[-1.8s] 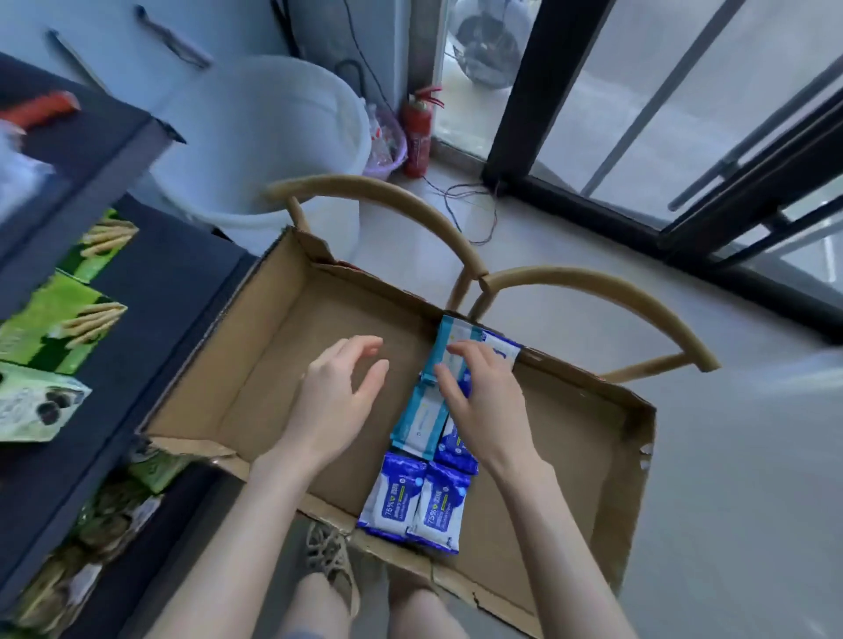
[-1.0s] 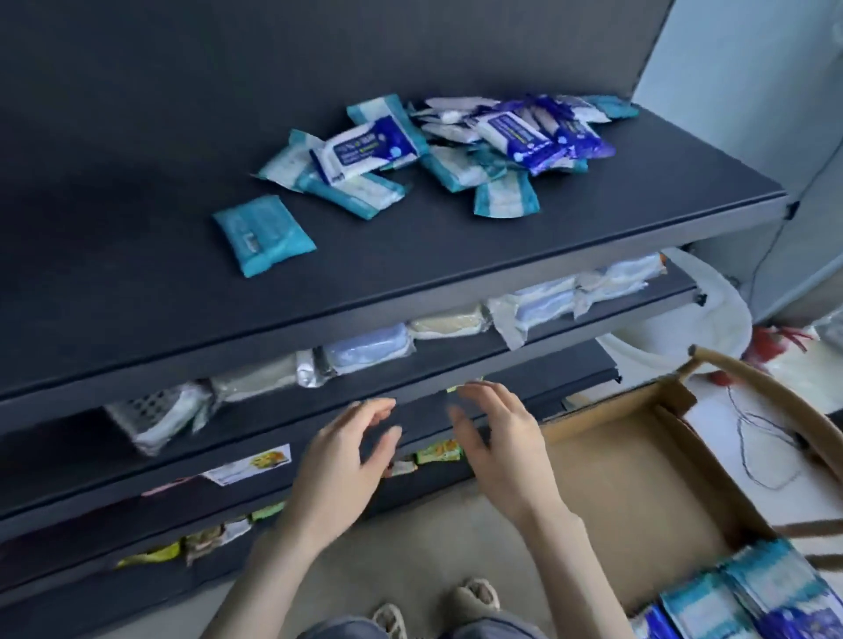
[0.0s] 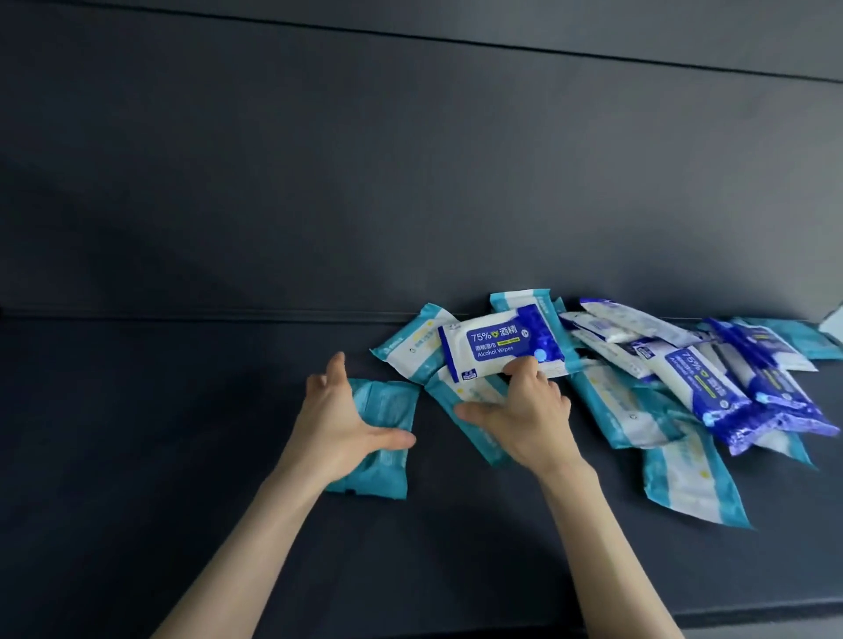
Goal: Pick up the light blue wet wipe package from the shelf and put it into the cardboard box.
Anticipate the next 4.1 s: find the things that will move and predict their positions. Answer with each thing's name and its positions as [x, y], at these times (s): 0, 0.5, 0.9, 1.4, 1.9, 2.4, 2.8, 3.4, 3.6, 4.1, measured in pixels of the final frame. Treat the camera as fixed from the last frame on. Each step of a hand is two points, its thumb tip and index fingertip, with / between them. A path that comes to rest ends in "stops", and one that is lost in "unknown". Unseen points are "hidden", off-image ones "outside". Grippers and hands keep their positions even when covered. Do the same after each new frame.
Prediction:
light blue wet wipe packs with barcode: [373, 439] [402, 392] [427, 373] [412, 376] [383, 438] outside outside hidden hidden outside
light blue and white wet wipe pack: [474, 408] [498, 385] [510, 364] [497, 370] [479, 447] outside hidden hidden hidden outside
left hand: [417, 438]/[342, 343] [426, 377]/[410, 354] [458, 350]/[419, 335] [433, 359]/[415, 337] [392, 386]/[401, 391] outside/[442, 601] outside unknown
right hand: [454, 404]/[502, 374] [474, 376]/[522, 339] [493, 353]/[533, 325] [477, 365]/[520, 329] [453, 445]/[461, 400] outside unknown

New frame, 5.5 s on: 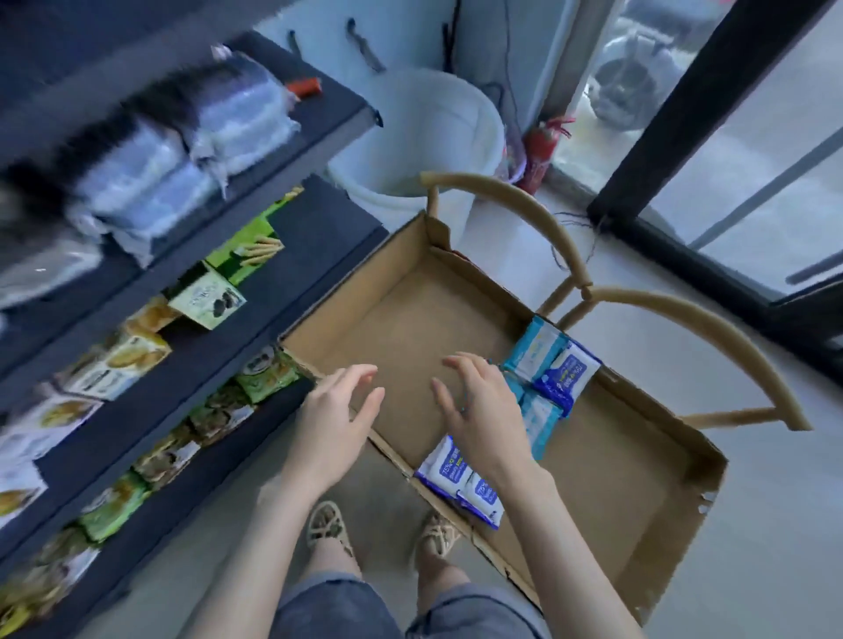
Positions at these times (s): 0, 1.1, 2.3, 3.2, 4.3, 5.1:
left hand: [380, 385]/[379, 364] outside outside outside outside outside
right hand: [433, 378]/[441, 357] outside outside outside outside [20, 408]/[91, 367]

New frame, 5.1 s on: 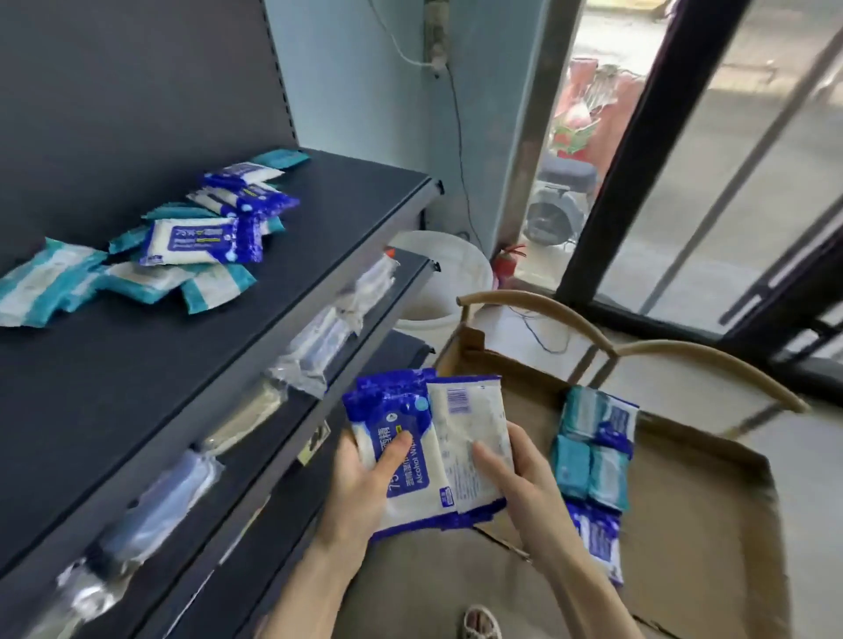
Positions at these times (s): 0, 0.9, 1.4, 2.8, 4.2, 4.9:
dark blue alcohol wipe packs: [399, 451] [616, 497] [569, 532] hidden hidden hidden
white-backed alcohol wipe packs: [469, 444] [667, 511] [615, 536] hidden hidden hidden
dark blue alcohol wipe pack: [242, 174] [242, 174] [242, 174] [242, 174] [249, 154] [216, 179]
dark blue alcohol wipe packs: [202, 241] [202, 241] [202, 241] [202, 241] [261, 187] [271, 182]
left hand: [412, 435]/[399, 419] [615, 488]/[604, 481] [575, 525]/[552, 508] [249, 388]/[244, 371] [238, 167]/[230, 177] [235, 184]/[200, 197]
right hand: [468, 443]/[473, 422] [659, 507]/[664, 505] [610, 528]/[626, 527] [311, 356]/[304, 344] [261, 187]/[278, 185] [274, 186]/[279, 182]

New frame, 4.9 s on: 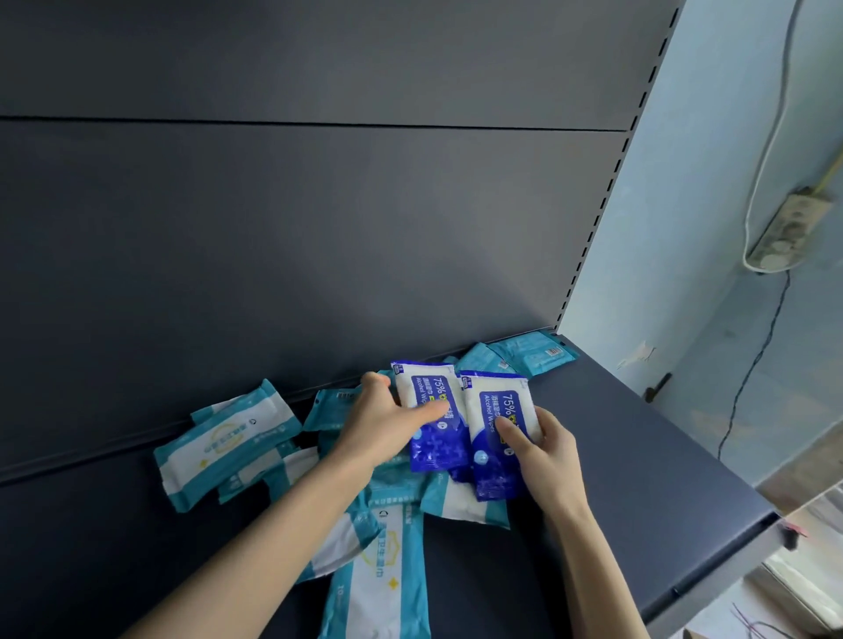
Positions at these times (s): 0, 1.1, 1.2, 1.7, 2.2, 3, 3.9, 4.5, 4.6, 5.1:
dark blue alcohol wipe pack: [432, 415] outside outside outside outside outside outside stops
dark blue alcohol wipe packs: [499, 432] outside outside hidden outside outside outside stops
left hand: [452, 405]/[404, 392] outside outside outside outside outside outside outside outside [231, 444]/[212, 407]
right hand: [498, 414]/[506, 409] outside outside unknown

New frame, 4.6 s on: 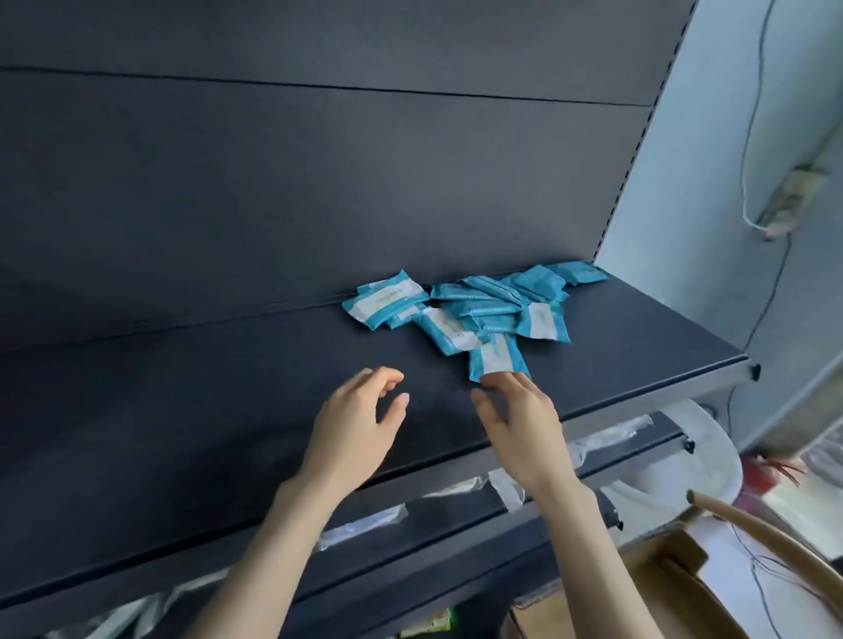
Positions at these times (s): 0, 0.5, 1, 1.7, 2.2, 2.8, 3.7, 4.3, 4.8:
light blue and white wet wipe packs: [385, 299] [393, 288] [398, 302] [379, 293] [381, 314] [359, 342] [410, 458] outside outside
light blue wet wipe packs with barcode: [456, 291] [456, 291] [437, 293] [431, 307] [444, 339] [419, 358] [498, 493] outside outside
left hand: [402, 392]/[402, 378] [394, 290]/[375, 275] [404, 293]/[364, 285] [385, 287]/[372, 277] [385, 302]/[377, 305] [365, 331]/[356, 329] [419, 454]/[422, 425] outside outside
right hand: [475, 386]/[479, 375] [450, 296]/[459, 282] [435, 290]/[446, 291] [422, 302]/[434, 276] [429, 312]/[455, 307] [400, 335]/[415, 321] [497, 462]/[510, 456] outside outside

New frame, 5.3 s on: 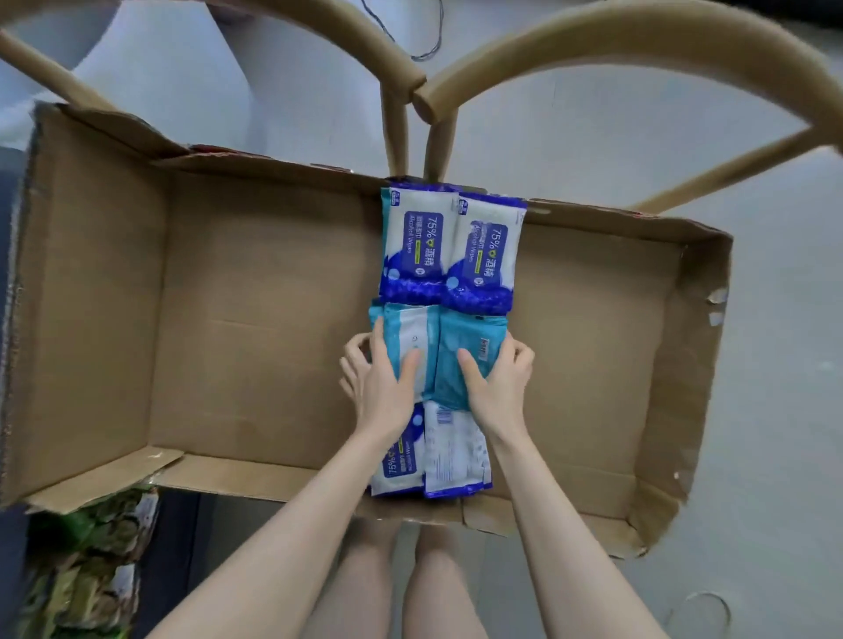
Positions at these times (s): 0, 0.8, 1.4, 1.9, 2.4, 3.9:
left hand: [410, 344]/[376, 314] [379, 380]/[368, 353] unknown
right hand: [463, 350]/[487, 330] [468, 386]/[482, 353] unknown

